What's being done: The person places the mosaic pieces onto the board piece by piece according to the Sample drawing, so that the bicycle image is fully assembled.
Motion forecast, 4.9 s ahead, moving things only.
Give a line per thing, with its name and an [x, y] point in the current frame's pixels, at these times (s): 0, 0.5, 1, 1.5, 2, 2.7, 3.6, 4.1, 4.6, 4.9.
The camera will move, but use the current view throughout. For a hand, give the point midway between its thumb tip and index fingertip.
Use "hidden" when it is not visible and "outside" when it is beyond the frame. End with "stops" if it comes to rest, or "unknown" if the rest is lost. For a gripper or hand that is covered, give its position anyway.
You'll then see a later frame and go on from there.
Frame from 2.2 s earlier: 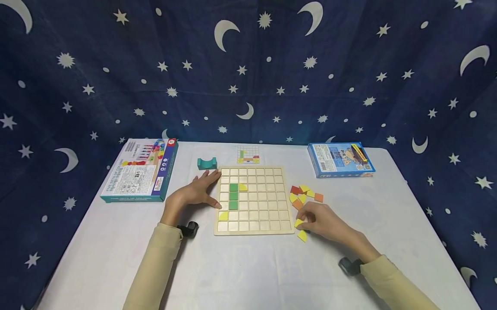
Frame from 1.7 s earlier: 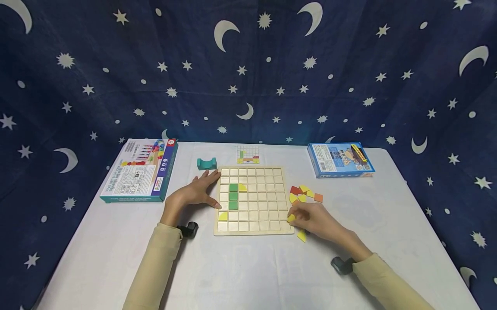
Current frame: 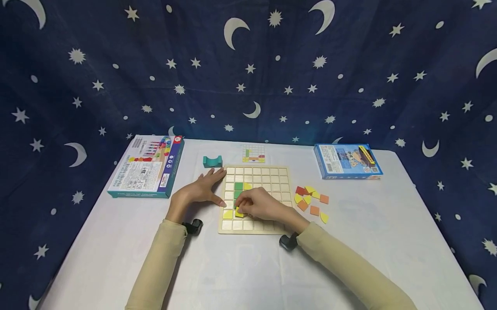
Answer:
yellow quarter-circle tile: hidden hidden hidden hidden hidden [307, 236] [305, 234] [304, 235] [303, 236] [294, 233]
right hand: [238, 211] [235, 213] [239, 211] [259, 214] [284, 222] [308, 235] [309, 237] [307, 237] [307, 239] [296, 236]

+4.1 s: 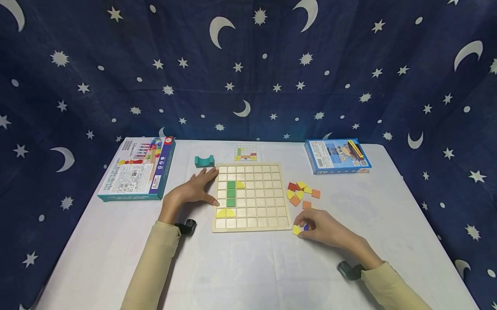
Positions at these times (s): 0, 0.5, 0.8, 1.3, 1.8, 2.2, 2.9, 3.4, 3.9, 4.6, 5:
yellow quarter-circle tile: [297, 230] [295, 231] [286, 229] [261, 226] [238, 224] [228, 219] [219, 220] stops
right hand: [299, 232] [299, 234] [288, 232] [260, 229] [238, 224] [227, 219] [220, 219] [220, 221] [219, 223] [240, 214] [263, 210]

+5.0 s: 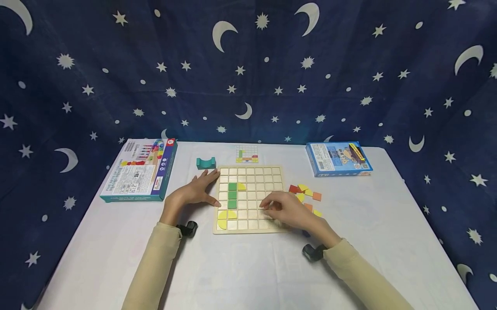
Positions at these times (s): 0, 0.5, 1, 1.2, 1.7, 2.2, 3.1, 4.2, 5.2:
yellow quarter-circle tile: [318, 214] [318, 214] [318, 214] [318, 212] [312, 212] [297, 209] [254, 212] [229, 223] [231, 224]
right hand: [264, 212] [295, 215] [317, 212] [318, 214] [314, 216] [298, 211] [254, 212] [232, 223] [246, 214]

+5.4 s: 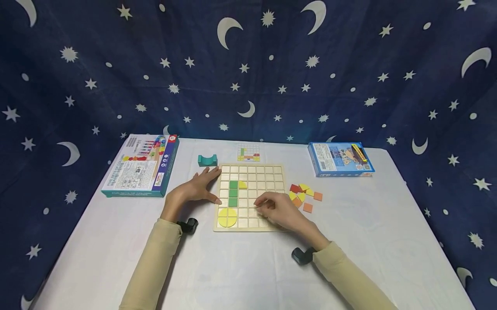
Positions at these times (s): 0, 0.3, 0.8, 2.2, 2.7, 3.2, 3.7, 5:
orange square tile: [297, 201] [297, 202] [296, 203] [290, 202] [271, 205] [255, 210] [252, 211] [243, 212]
right hand: [258, 210] [277, 207] [300, 203] [292, 202] [275, 205] [260, 208] [253, 209] [260, 207]

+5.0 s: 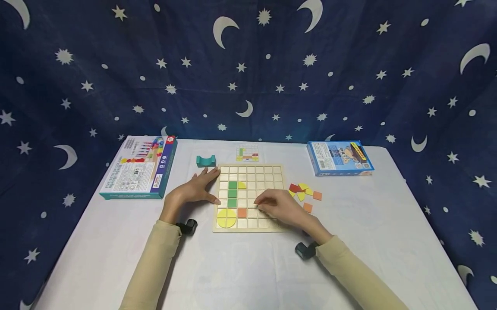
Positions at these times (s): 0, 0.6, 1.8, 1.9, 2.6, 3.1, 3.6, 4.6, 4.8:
orange square tile: [308, 208] hidden [304, 209] [302, 210] [276, 209] [262, 210] [254, 212] stops
right hand: [259, 208] [295, 211] [308, 210] [305, 210] [280, 209] [265, 211] [256, 214] [265, 212] [275, 209]

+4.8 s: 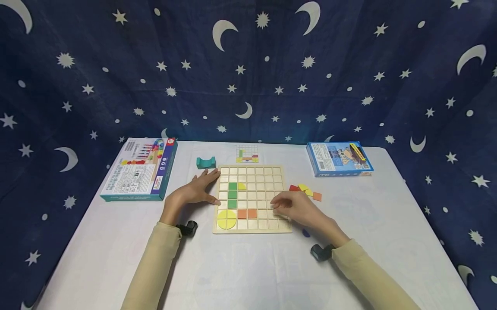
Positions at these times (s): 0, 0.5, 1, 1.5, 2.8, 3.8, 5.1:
orange square tile: [317, 196] [317, 196] [317, 196] [318, 197] [285, 206] [262, 213] [262, 214]
right hand: [274, 210] [300, 206] [316, 200] [320, 198] [288, 207] [264, 216] [297, 195]

